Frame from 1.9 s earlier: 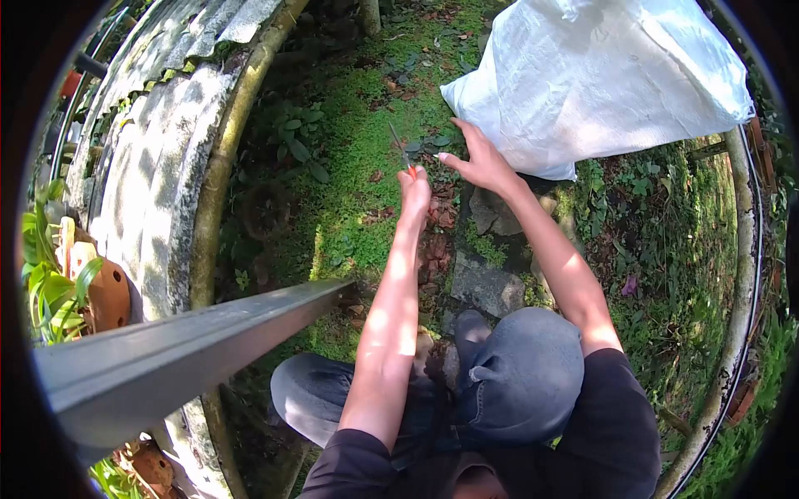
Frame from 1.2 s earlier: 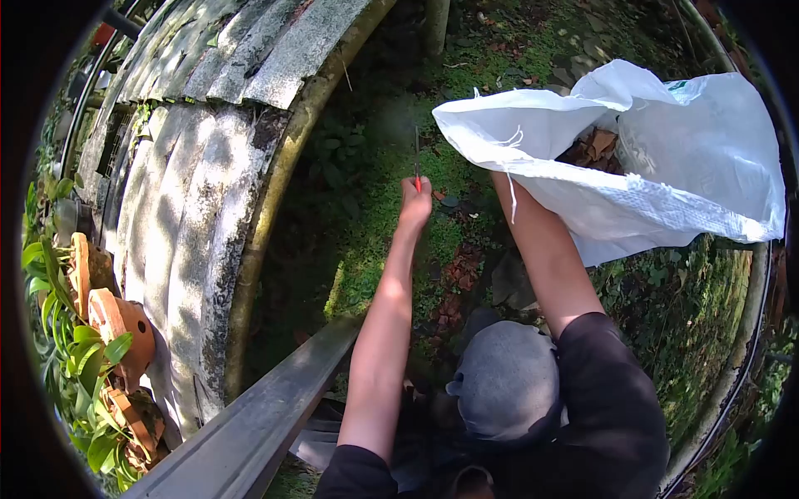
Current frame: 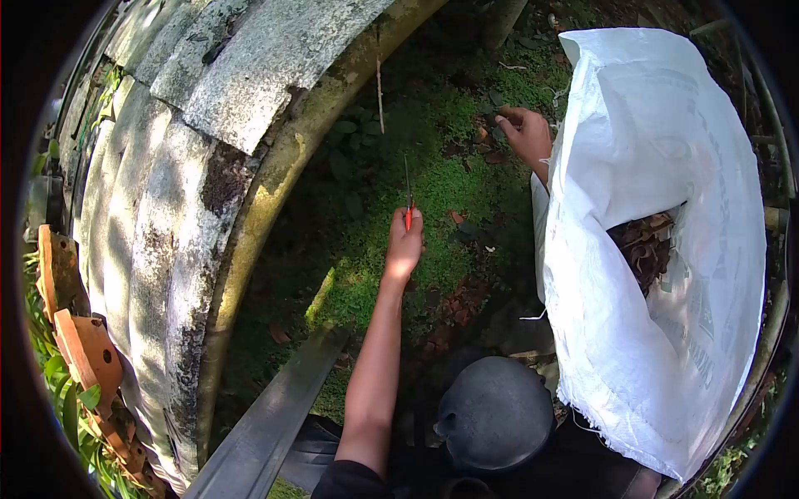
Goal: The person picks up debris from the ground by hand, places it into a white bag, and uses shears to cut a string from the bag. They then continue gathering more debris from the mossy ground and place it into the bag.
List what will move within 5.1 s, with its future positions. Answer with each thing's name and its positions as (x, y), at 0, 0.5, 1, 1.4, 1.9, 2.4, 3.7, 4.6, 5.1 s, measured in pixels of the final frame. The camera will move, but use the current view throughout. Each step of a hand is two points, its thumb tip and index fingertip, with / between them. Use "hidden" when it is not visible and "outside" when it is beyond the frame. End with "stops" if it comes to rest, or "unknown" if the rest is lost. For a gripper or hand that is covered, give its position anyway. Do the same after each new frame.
white woven sack: (649, 237) (649, 237) (625, 272) (635, 289) (645, 335) (659, 493) (553, 492) stops
orange-handled shears: (408, 215) (394, 247) (390, 288) (433, 316) (665, 373) hidden (445, 411) (443, 409) (455, 424)
small scrap of plant debris: (499, 119) (446, 291) (631, 405) hidden hidden hidden hidden hidden hidden
left hand: (418, 208)/(419, 215) (403, 245)/(407, 250) (402, 289)/(408, 295) (451, 317)/(466, 311) (689, 381)/(654, 361) unknown
right hand: (497, 117)/(500, 111) (439, 306)/(438, 275) (688, 417)/(709, 401) (692, 408)/(710, 386) (650, 465)/(658, 449) unknown

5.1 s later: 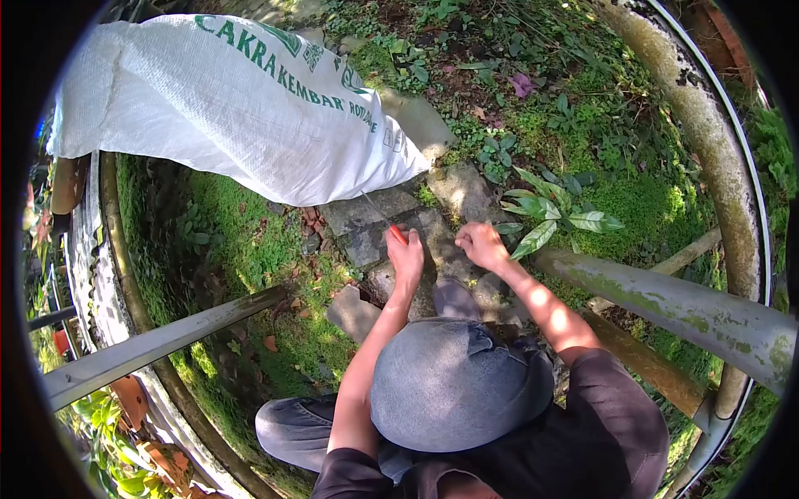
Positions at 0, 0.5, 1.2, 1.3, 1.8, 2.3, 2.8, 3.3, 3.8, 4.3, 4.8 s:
white woven sack: (243, 110) (243, 110) (243, 110) (243, 110) (243, 110) (243, 110) (243, 110) (243, 110) (247, 125) (291, 82) (291, 82)
orange-handled shears: (395, 231) (407, 213) (404, 190) (403, 193) (404, 197) (393, 200) (316, 241) (139, 263) (167, 277) (234, 263) (313, 328)
bunch of dark dry leaves: hidden (482, 104) (478, 98) (477, 99) (467, 100) (459, 96) outside (88, 94) hidden hidden hidden
left hand: (411, 230)/(401, 228) (418, 216)/(413, 216) (415, 191)/(411, 192) (414, 194)/(410, 195) (415, 199)/(410, 197) (406, 202)/(401, 200) (327, 251)/(322, 259) (145, 251)/(158, 261) (166, 263)/(181, 269) (213, 270)/(249, 254) (313, 317)/(317, 323)
right hand: (458, 242)/(463, 241) (478, 111)/(486, 105) (472, 100)/(479, 94) (475, 104)/(481, 99) (464, 102)/(469, 101) (455, 100)/(461, 102) outside/(360, 6) (103, 74)/(128, 53) unknown

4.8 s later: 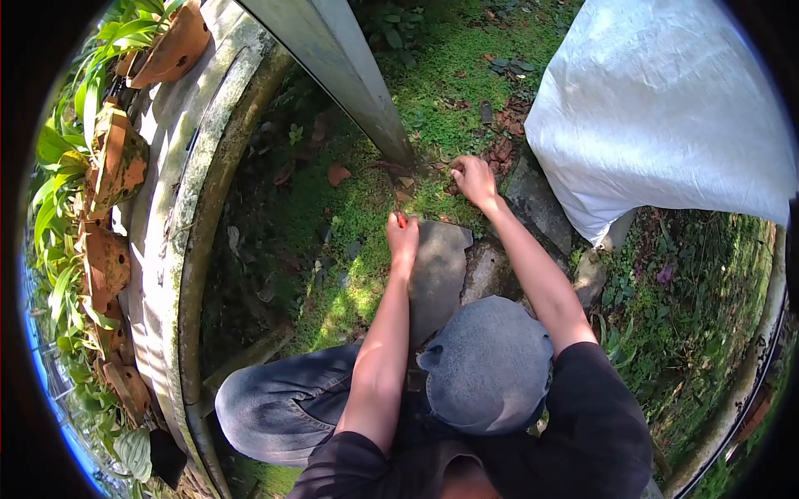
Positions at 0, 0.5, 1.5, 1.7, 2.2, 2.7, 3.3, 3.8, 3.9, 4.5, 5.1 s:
white woven sack: (655, 119) (655, 119) (655, 119) (655, 119) (643, 102) (655, 150) (660, 127) stops
orange-handled shears: (401, 218) (362, 185) (479, 140) (524, 35) (530, 3) (522, 24) (571, 206) (556, 283) (558, 288) (549, 279) (543, 279)
long curved brown leaf: (418, 172) (399, 175) (529, 77) hidden hidden hidden hidden hidden hidden hidden hidden
left hand: (414, 213)/(408, 219) (368, 176)/(372, 174) (495, 135)/(492, 140) (548, 38)/(542, 49) (566, 9)/(555, 23) (549, 27)/(547, 39) (563, 220)/(571, 224) (554, 297)/(552, 283) (560, 288)/(555, 279) (564, 237)/(557, 239) (569, 273)/(565, 268)
right hand: (454, 172)/(453, 164) (416, 178)/(417, 173) (576, 137)/(582, 127) unknown

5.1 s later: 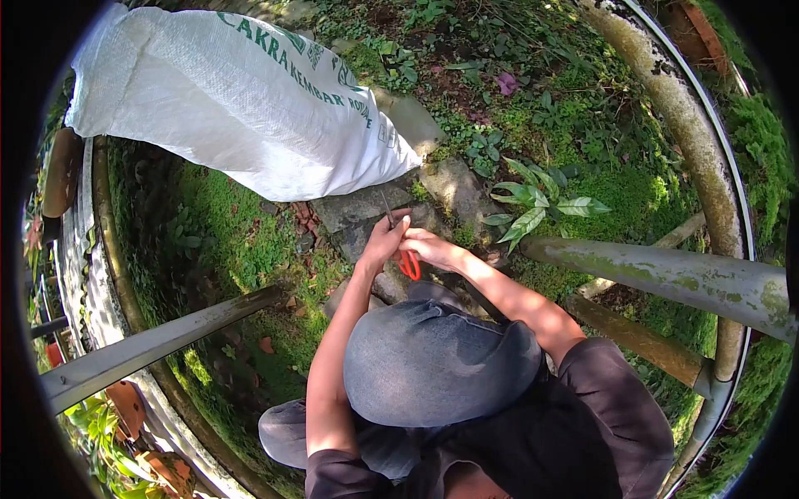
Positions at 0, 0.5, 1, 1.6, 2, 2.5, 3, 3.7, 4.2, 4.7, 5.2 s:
white woven sack: (243, 106) (243, 106) (243, 106) (243, 106) (243, 106) (246, 106) (262, 103) (398, 133) (465, 237) (453, 243) (453, 243)
orange-handled shears: (402, 247) (418, 204) (410, 182) (341, 230) (187, 251) (123, 171) (117, 157) (127, 474) outside outside (453, 444)
small pinch of leaf litter: hidden (478, 125) (504, 98) (436, 64) hidden hidden hidden hidden hidden hidden hidden
left hand: (409, 219)/(410, 215) (422, 184)/(432, 180) (418, 167)/(427, 160) (355, 223)/(371, 217) (170, 214)/(190, 205) (102, 120)/(129, 125) (110, 96)/(120, 107) unknown
right hand: (397, 243)/(390, 249) (471, 129)/(473, 123) (504, 110)/(501, 102) (436, 62)/(436, 57) unknown

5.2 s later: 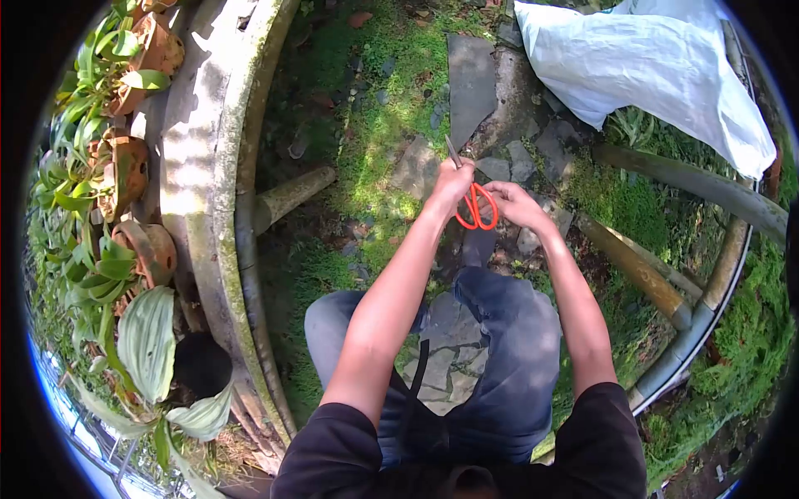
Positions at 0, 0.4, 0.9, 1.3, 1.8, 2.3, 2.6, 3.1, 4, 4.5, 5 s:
orange-handled shears: (469, 191) (477, 182) (463, 186) (456, 180) (455, 179) (486, 161) (508, 156) (519, 157) (500, 112) (509, 91) (508, 90)
handful of brown plant debris: hidden hidden hidden (378, 170) (386, 168) (407, 151) (417, 142) (442, 127) (420, 88) (454, 34) (459, 26)
left hand: (472, 163)/(474, 164) (480, 157)/(483, 159) (449, 163)/(452, 164) (386, 172)/(379, 171) (391, 166)/(387, 166) (411, 150)/(409, 143) (422, 140)/(421, 134) (447, 125)/(447, 119) (427, 90)/(418, 87) (460, 36)/(449, 34) (469, 31)/(460, 29)
right hand: (485, 196)/(478, 194) (476, 189)/(473, 188) (453, 193)/(461, 191) (444, 187)/(453, 182) (444, 184)/(453, 181) (475, 163)/(483, 165) (500, 155)/(510, 160) (511, 155)/(522, 158) (494, 114)/(501, 114) (505, 97)/(518, 94) (505, 97)/(518, 93)

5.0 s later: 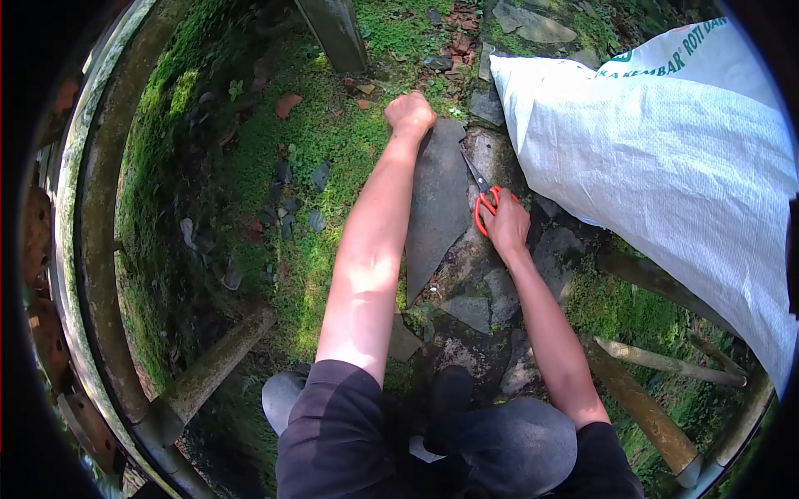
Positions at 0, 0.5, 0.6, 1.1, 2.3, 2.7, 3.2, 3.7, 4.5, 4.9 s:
orange-handled shears: (486, 196) (487, 195) (486, 196) (490, 259) (431, 291) (430, 292) (429, 290) (430, 291) (417, 292) (412, 294)
handful of brown plant debris: (415, 102) (376, 150) (367, 176) (293, 257) (345, 279) (346, 282) (344, 277) (343, 284) (308, 300) (330, 285)
left hand: (429, 109)/(417, 107) (372, 140)/(378, 140) (367, 170)/(373, 167) (283, 242)/(291, 249) (351, 282)/(333, 264) (354, 283)/(334, 261) (352, 279)/(337, 264) (353, 289)/(340, 267) (305, 295)/(313, 285) (340, 284)/(337, 280)
right hand: (482, 207)/(499, 198) (481, 208)/(499, 196) (482, 207)/(499, 195) (478, 261)/(490, 261) (418, 299)/(432, 292) (417, 299)/(433, 292) (417, 297)/(432, 291) (417, 297)/(432, 292) (405, 299)/(417, 294) (398, 301)/(408, 296)

